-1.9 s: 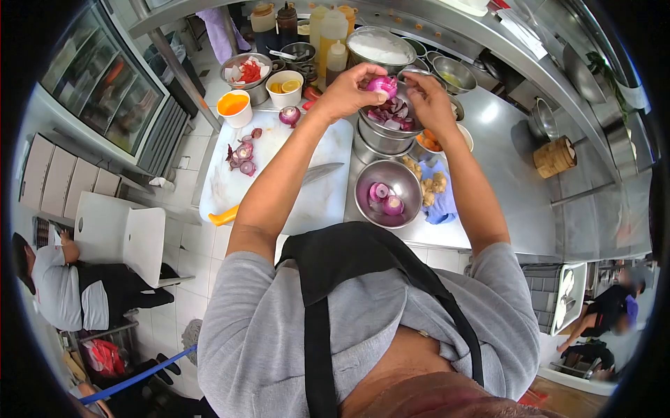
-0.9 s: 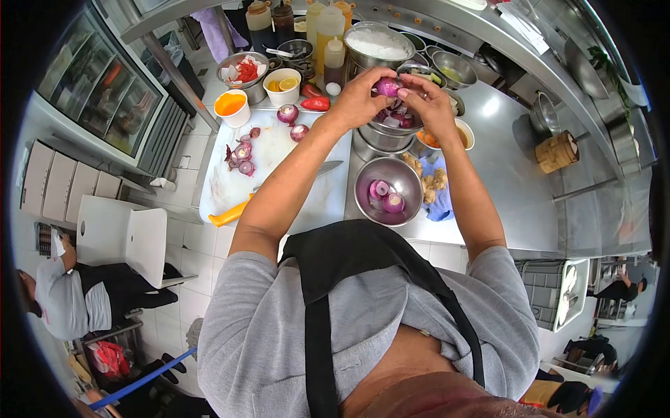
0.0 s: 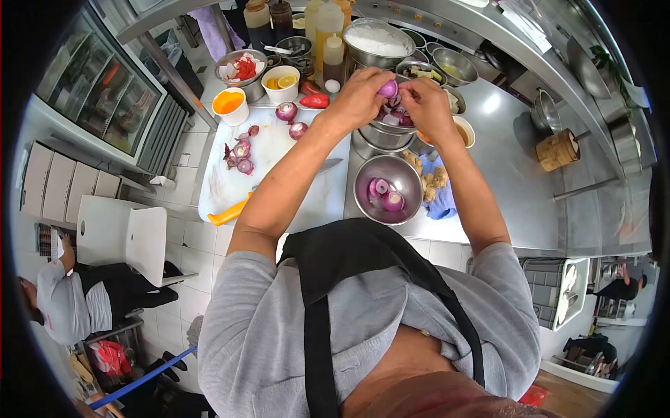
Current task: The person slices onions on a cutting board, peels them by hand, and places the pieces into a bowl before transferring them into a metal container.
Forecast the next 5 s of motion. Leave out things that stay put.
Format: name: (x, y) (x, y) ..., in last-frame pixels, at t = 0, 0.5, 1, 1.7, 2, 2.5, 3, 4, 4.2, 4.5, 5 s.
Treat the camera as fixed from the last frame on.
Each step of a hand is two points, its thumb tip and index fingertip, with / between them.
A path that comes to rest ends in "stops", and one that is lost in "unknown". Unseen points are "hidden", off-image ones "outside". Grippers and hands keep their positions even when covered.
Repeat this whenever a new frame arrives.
peeled red onion: (387, 90) (389, 90) (386, 89) (382, 89) (382, 88) (374, 75) (382, 77) (375, 201) stops
large red onion: (286, 111) (286, 111) (286, 111) (286, 111) (286, 111) (286, 111) (286, 111) (286, 111) (284, 110) (296, 110) (367, 82)
left hand: (383, 98)/(394, 75) (387, 100)/(397, 76) (385, 99)/(393, 74) (381, 100)/(390, 75) (382, 98)/(387, 75) (375, 78)/(378, 70) (381, 78)/(386, 75) (342, 136)/(339, 128) (294, 107)/(274, 109) (304, 112)/(284, 105) (373, 95)/(370, 68)
right hand: (403, 91)/(403, 85) (406, 90)/(410, 90) (403, 92)/(402, 85) (397, 88)/(404, 88) (405, 88)/(410, 91) (408, 96)/(414, 97) (401, 78)/(399, 65) (402, 93)/(399, 86) (402, 92)/(396, 84) (403, 88)/(402, 86) (397, 77)/(394, 73)

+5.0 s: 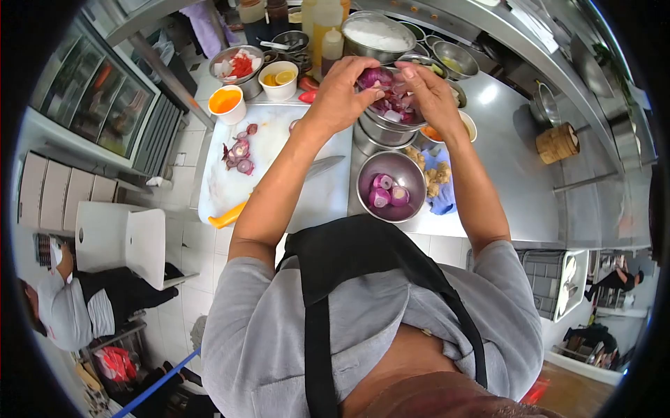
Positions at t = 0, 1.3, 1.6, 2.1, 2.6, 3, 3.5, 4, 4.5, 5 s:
large red onion: (374, 79) (423, 86) (422, 84) (418, 83) (416, 84) (412, 83) (405, 79) (406, 83) (403, 82) (406, 76)
left hand: (379, 93)/(375, 64) (411, 95)/(410, 69) (411, 89)/(407, 71) (400, 78)/(405, 69) (396, 73)/(403, 74) (394, 71)/(401, 75) (384, 64)/(401, 84) (396, 76)/(398, 76) (393, 76)/(398, 79) (385, 69)/(395, 73)
right hand: (404, 74)/(399, 70) (446, 81)/(417, 71) (444, 77)/(414, 78) (440, 77)/(410, 86) (438, 76)/(408, 94) (433, 76)/(411, 101) (423, 80)/(412, 99) (419, 85)/(410, 83) (412, 86)/(407, 81) (410, 89)/(414, 69)

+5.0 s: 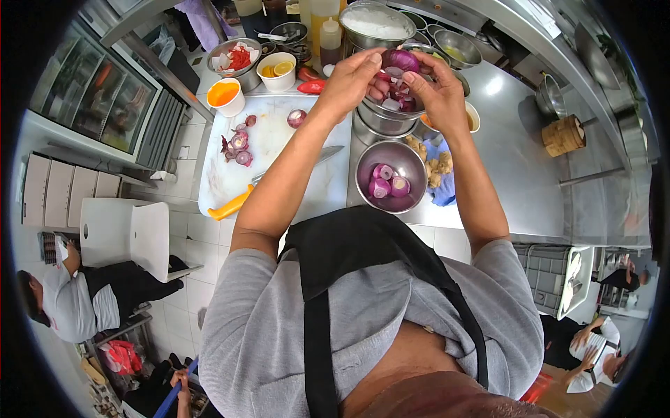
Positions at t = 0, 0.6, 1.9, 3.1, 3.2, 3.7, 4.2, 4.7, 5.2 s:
large red onion: (400, 62) (398, 63) (424, 63) (425, 66) (424, 69) (405, 76) (428, 65) (412, 66) (404, 69)
yellow-handled knife: (325, 153) (325, 153) (290, 166) (356, 134) (355, 134) (367, 101) (306, 143) (222, 224) (222, 224)
left hand: (380, 56)/(390, 60) (388, 64)/(393, 50) (265, 195)/(258, 174) (313, 200)/(309, 178) (315, 199)/(310, 177) (331, 172)/(327, 151) (287, 194)/(282, 177) (329, 133)/(323, 101) (402, 79)/(412, 53)
right hand: (406, 76)/(410, 55) (412, 75)/(412, 53) (445, 60)/(421, 46) (430, 75)/(426, 49) (426, 77)/(425, 51) (413, 72)/(399, 65) (444, 68)/(426, 59) (419, 76)/(420, 54) (420, 75)/(416, 63)

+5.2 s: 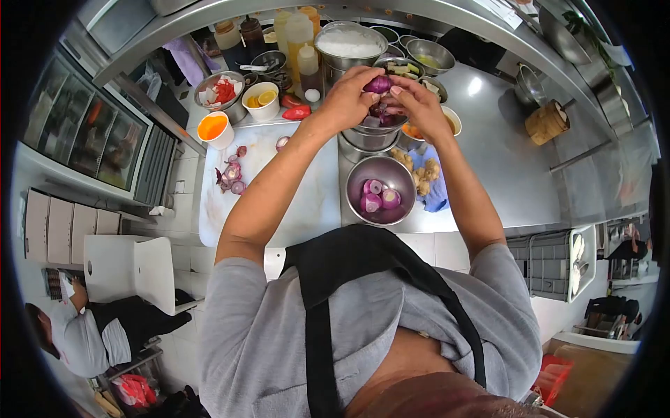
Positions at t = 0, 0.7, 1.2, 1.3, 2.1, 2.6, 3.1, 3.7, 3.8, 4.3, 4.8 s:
large red onion: (378, 86) (381, 92) (377, 86) (377, 86) (365, 82) (375, 84) (371, 81) (371, 86) (372, 90) (366, 90) (371, 94)
left hand: (377, 95)/(383, 70) (369, 107)/(387, 85) (370, 97)/(376, 73) (371, 98)/(376, 73) (373, 88)/(368, 72) (371, 70)/(370, 73) (374, 74)/(371, 74) (373, 79)/(369, 78) (369, 82)/(371, 80) (367, 81)/(372, 79) (377, 101)/(367, 79)
right hand: (393, 90)/(389, 78) (382, 94)/(374, 98) (392, 84)/(381, 80) (393, 80)/(383, 79) (405, 84)/(398, 79) (385, 81)/(386, 63) (377, 96)/(381, 70) (390, 91)/(381, 72) (394, 88)/(385, 72) (383, 95)/(377, 76) (385, 90)/(378, 76)

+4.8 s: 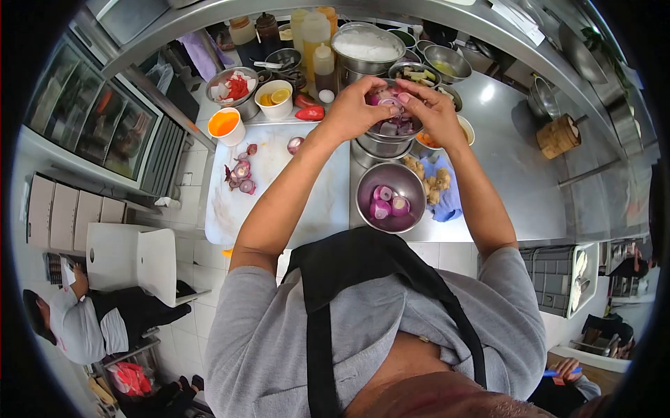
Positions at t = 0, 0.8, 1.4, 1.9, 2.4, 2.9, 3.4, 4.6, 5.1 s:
large red onion: (388, 101) (391, 102) (386, 96) (386, 97) (383, 94) (371, 84) (380, 87) (379, 99) (375, 98)
left hand: (394, 109)/(385, 85) (382, 111)/(395, 88) (370, 103)/(392, 84) (371, 101)/(393, 85) (378, 104)/(388, 80) (384, 97)/(380, 76) (377, 79)/(382, 83) (375, 90)/(380, 96) (374, 88)/(379, 94)
right hand: (403, 98)/(396, 83) (400, 97)/(390, 93) (397, 94)/(392, 92) (395, 95)/(398, 101) (393, 89)/(397, 95) (401, 99)/(397, 95) (393, 103)/(391, 72) (411, 97)/(398, 79) (395, 106)/(386, 82)

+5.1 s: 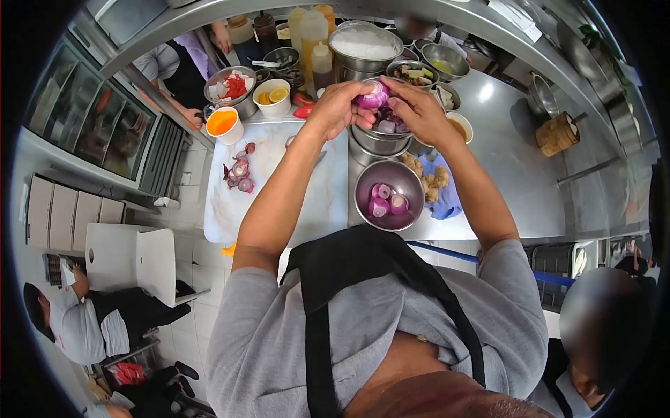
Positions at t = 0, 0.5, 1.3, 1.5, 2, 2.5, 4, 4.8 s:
large red onion: (373, 95) (374, 95) (373, 98) (374, 97) (383, 111) (379, 104) (398, 187) (398, 187)
steel mixing bowl: (389, 195) (389, 195) (389, 195) (389, 195) (389, 195) (389, 195) (394, 205) (320, 206)
left hand: (372, 85)/(377, 92) (386, 91)/(385, 94) (382, 107)/(377, 84) (384, 103)/(381, 83) (387, 103)/(391, 97) (386, 101)/(383, 89) (271, 234)/(275, 227) (309, 154)/(300, 133)
right hand: (393, 104)/(384, 79) (394, 103)/(389, 82) (402, 100)/(394, 74) (398, 104)/(390, 82) (405, 105)/(390, 88) (403, 103)/(394, 92) (413, 228)/(407, 231) (360, 242)/(351, 252)

